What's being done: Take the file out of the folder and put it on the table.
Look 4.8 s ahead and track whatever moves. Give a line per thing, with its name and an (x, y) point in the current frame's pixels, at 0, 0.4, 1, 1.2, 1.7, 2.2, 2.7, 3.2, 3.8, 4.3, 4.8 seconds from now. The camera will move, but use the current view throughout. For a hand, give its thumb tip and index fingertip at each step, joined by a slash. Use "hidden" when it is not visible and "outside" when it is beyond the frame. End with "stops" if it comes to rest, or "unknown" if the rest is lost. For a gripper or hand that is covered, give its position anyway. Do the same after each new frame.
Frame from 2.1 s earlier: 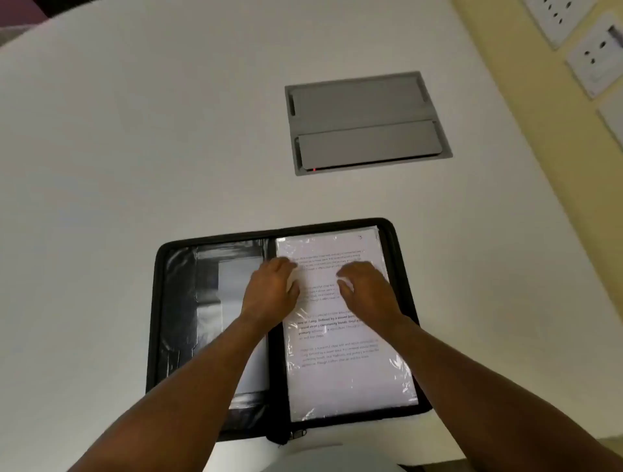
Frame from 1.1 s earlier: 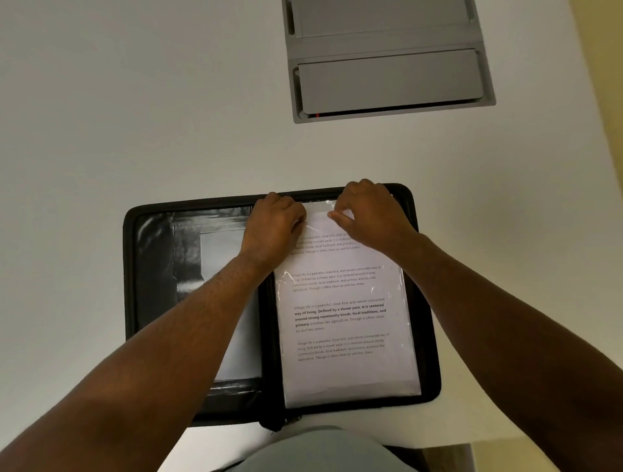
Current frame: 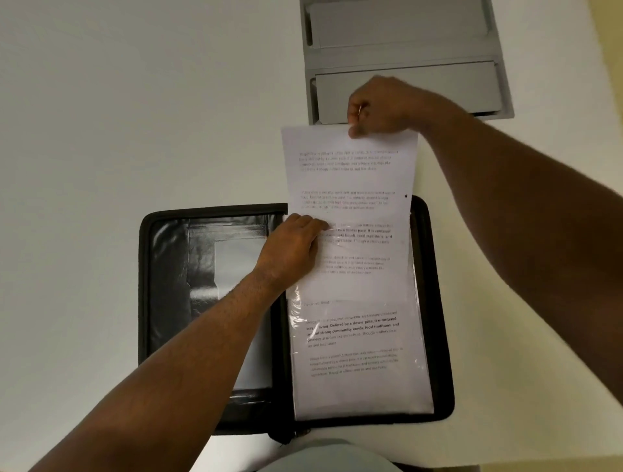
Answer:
printed paper sheet: (352, 220) (406, 218) (486, 214) (512, 213) (497, 241) stops
clear plastic sleeve: (356, 311) (356, 312) (355, 314) (355, 314) (355, 312) (342, 313) (245, 315) (216, 315) (212, 297) stops

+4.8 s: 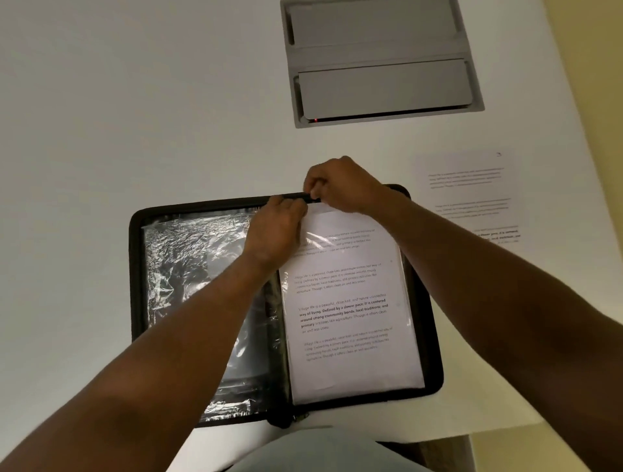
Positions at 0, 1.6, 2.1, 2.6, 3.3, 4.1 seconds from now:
printed paper sheet: (350, 300) hidden hidden hidden (467, 214) (467, 214)
clear plastic sleeve: (350, 297) hidden hidden hidden (239, 279) (233, 308)

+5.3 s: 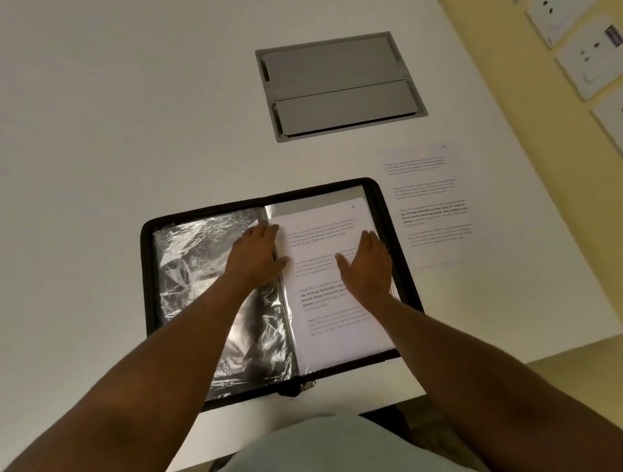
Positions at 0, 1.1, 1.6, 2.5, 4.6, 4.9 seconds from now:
printed paper sheet: (336, 280) (336, 280) (336, 280) (340, 277) hidden (413, 113)
left hand: (287, 258)/(275, 224) (298, 200)/(300, 199) (297, 215)/(298, 210) (298, 201)/(298, 199) (318, 205)/(316, 188) (315, 205)/(318, 202)
right hand: (338, 253)/(369, 230) (313, 184)/(312, 185) (320, 195)/(316, 203) (312, 209)/(322, 203) unknown

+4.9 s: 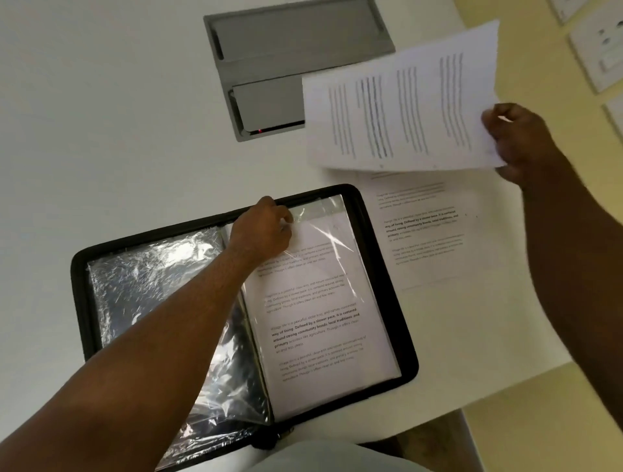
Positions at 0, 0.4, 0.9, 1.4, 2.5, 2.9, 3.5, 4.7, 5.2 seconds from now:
printed paper sheet: (401, 109) (480, 155) (423, 211) (415, 202) stops
clear plastic sleeve: (319, 307) (318, 307) (319, 304) (315, 305) (179, 344) (188, 344) (172, 326) stops
clear plastic sleeve: hidden hidden hidden hidden (305, 340) (305, 340) (306, 328) (310, 314) (304, 313)
left hand: (286, 223)/(290, 218) (287, 223)/(293, 221) (309, 223)/(311, 219) (278, 211)/(283, 208) (115, 360)/(121, 360) (165, 337)/(148, 311) (257, 284)/(248, 245) (266, 220)/(270, 220) (262, 232)/(264, 230)
right hand: (464, 133)/(468, 136) (530, 66)/(528, 63) (408, 138)/(403, 137) (350, 205)/(354, 211) (162, 405)/(179, 351) (319, 374)/(366, 348) (329, 306)/(353, 295) (298, 175)/(287, 167) (285, 234)/(286, 225)

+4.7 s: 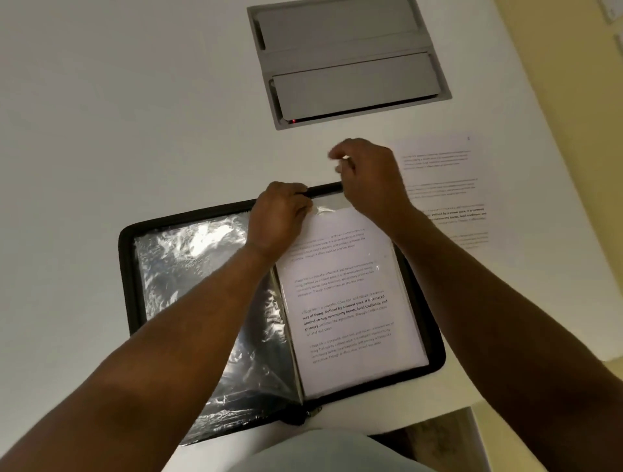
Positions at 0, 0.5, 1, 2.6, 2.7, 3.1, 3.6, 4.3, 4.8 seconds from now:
printed paper sheet: (350, 297) (350, 296) (350, 299) hidden hidden (457, 192) (449, 200) stops
clear plastic sleeve: (350, 294) (347, 292) (345, 292) hidden hidden (363, 289) (372, 284) (360, 306) (354, 303)
left hand: (305, 205)/(308, 205) (302, 216)/(302, 215) (302, 217)/(301, 214) unknown
right hand: (343, 161)/(332, 152) (320, 220)/(321, 212) (333, 222)/(333, 203) unknown

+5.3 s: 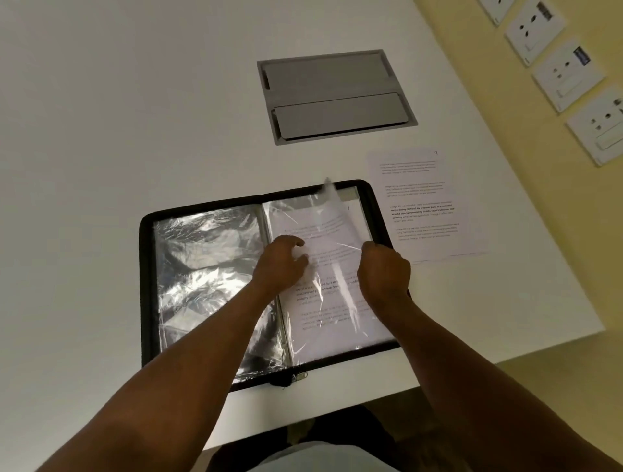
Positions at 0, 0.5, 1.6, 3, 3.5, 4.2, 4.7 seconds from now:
printed paper sheet: (333, 282) (333, 282) (333, 282) (333, 282) (333, 282) (333, 278) (312, 210)
clear plastic sleeve: (326, 272) (306, 276) (216, 300) (214, 282) stops
left hand: (306, 253)/(301, 240) (329, 229)/(319, 241) (171, 286)/(162, 282) (295, 195)/(292, 194) (288, 195)/(293, 199) (283, 202)/(286, 201) (288, 203)/(289, 186)
right hand: (368, 268)/(370, 265) (330, 248)/(346, 240) (374, 257)/(377, 256) (331, 177)/(329, 184) (306, 181)/(298, 188) (311, 211)/(314, 208) (298, 153)/(305, 152)

